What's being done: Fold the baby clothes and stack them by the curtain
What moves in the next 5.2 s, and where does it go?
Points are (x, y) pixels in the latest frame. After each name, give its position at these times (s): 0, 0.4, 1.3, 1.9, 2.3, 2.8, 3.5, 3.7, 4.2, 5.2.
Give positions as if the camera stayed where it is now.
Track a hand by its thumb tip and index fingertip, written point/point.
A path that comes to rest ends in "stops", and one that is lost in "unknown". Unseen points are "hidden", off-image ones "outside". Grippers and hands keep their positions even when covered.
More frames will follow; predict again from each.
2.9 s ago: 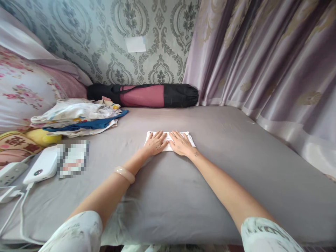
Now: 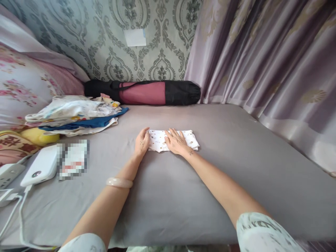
left hand: (147, 133)/(150, 129) (145, 133)/(148, 128) (143, 129)/(148, 128) (144, 129)/(149, 129) (164, 137)/(166, 130) (167, 139)/(168, 133) (166, 139)/(165, 133) (162, 139)/(161, 132) (154, 136)/(149, 134) (162, 132)/(157, 134)
right hand: (166, 138)/(166, 132) (160, 138)/(161, 131) (149, 137)/(152, 130) (153, 135)/(154, 127) (170, 137)/(169, 130) (170, 139)/(169, 132) (174, 137)/(177, 131) (179, 137)/(182, 130) (196, 132)/(195, 137) (194, 139)/(196, 141)

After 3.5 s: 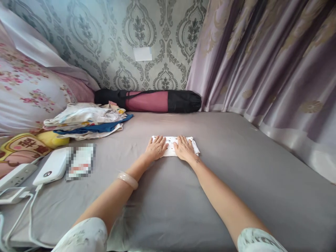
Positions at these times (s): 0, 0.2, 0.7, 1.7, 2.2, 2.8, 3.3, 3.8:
folded white dotted baby garment: (174, 146) (174, 146) (174, 147) (180, 146) (240, 152) (286, 159) (283, 159) (277, 158)
left hand: (167, 145)/(166, 139) (163, 144)/(162, 138) (156, 141)/(152, 139) (164, 138)/(159, 139) (212, 142)/(211, 144) (259, 153)/(257, 154) (258, 156)/(255, 158) (259, 160)/(250, 156)
right hand: (175, 143)/(178, 137) (180, 143)/(183, 136) (196, 139)/(195, 143) (194, 145)/(197, 147) (255, 151)/(255, 152) (305, 157)/(307, 162) (309, 158)/(304, 156) (298, 159)/(289, 155)

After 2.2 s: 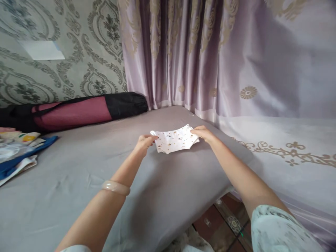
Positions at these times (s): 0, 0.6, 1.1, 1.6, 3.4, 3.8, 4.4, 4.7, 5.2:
folded white dotted baby garment: (174, 139) (206, 132) (206, 132) (202, 133) (199, 132) stops
white baby top with blue trim: (7, 148) (7, 148) (7, 148) (7, 148) (7, 148) (7, 148) (7, 148) (7, 148) outside
left hand: (157, 138)/(157, 140) (194, 133)/(193, 135) (195, 136)/(193, 137) (195, 138)/(190, 137) (134, 154)/(131, 148) (132, 154)/(130, 147) outside outside unknown
right hand: (191, 133)/(191, 134) (218, 126)/(219, 129) (219, 126)/(218, 125) (215, 128)/(212, 127) (191, 134)/(191, 131) unknown

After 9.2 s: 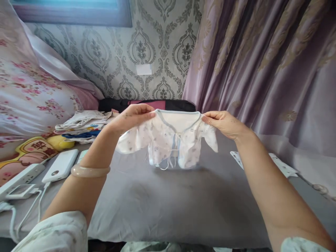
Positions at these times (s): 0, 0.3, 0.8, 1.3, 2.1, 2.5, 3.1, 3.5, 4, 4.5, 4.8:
white baby top with blue trim: (174, 139) (174, 131) (178, 131) (181, 137) (174, 140) (171, 171) (172, 165) (171, 155) (172, 146) stops
left hand: (158, 119)/(156, 119) (159, 116)/(157, 117) (162, 117)/(160, 118) (164, 114)/(163, 116) (151, 116)/(148, 115) (157, 138)/(153, 142) (160, 140)/(158, 141) (162, 134)/(159, 135) (162, 128)/(160, 129) (167, 137)/(165, 132) (167, 137)/(165, 132)
right hand: (199, 121)/(197, 124) (196, 120)/(195, 122) (198, 120)/(198, 122) (197, 116)/(196, 118) (202, 120)/(200, 121) (184, 137)/(188, 142) (184, 141)/(186, 144) (182, 135)/(184, 138) (182, 130)/(183, 131) (176, 136)/(177, 132) (181, 130)/(181, 128)

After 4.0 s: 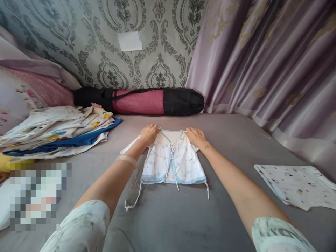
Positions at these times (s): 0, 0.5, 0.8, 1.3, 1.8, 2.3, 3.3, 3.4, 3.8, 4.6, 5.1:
left hand: (159, 130)/(157, 130) (166, 143)/(164, 135) (166, 143)/(163, 135) (188, 147)/(188, 142) (190, 147)/(187, 140) (189, 148)/(186, 140) (146, 136)/(146, 133) (127, 140)/(126, 140) (129, 146)/(127, 147) (120, 137)/(122, 134) (120, 139)/(124, 138)
right hand: (185, 132)/(187, 133) (178, 141)/(180, 134) (185, 134)/(185, 129) (204, 151)/(209, 146) (220, 145)/(212, 142) (196, 142)/(195, 136) (191, 136)/(187, 130) (174, 137)/(168, 132) (154, 138)/(152, 135) (150, 142)/(152, 134) (150, 142)/(150, 135)

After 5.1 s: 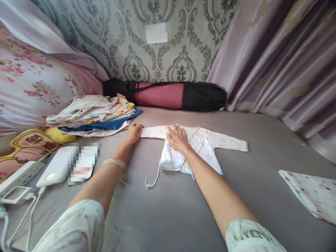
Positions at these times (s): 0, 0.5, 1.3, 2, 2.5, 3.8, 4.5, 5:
left hand: (141, 128)/(144, 128) (153, 140)/(155, 138) (179, 165)/(179, 158) (188, 158)/(188, 158) (189, 165)/(192, 168) (183, 158)/(180, 149) (183, 161)/(183, 155) (187, 161)/(176, 149)
right hand: (168, 134)/(168, 127) (191, 143)/(188, 142) (193, 157)/(192, 157) (194, 151)/(193, 152) (191, 151)/(188, 151) (208, 153)/(206, 145) (189, 134)/(189, 136) (189, 137)/(189, 135)

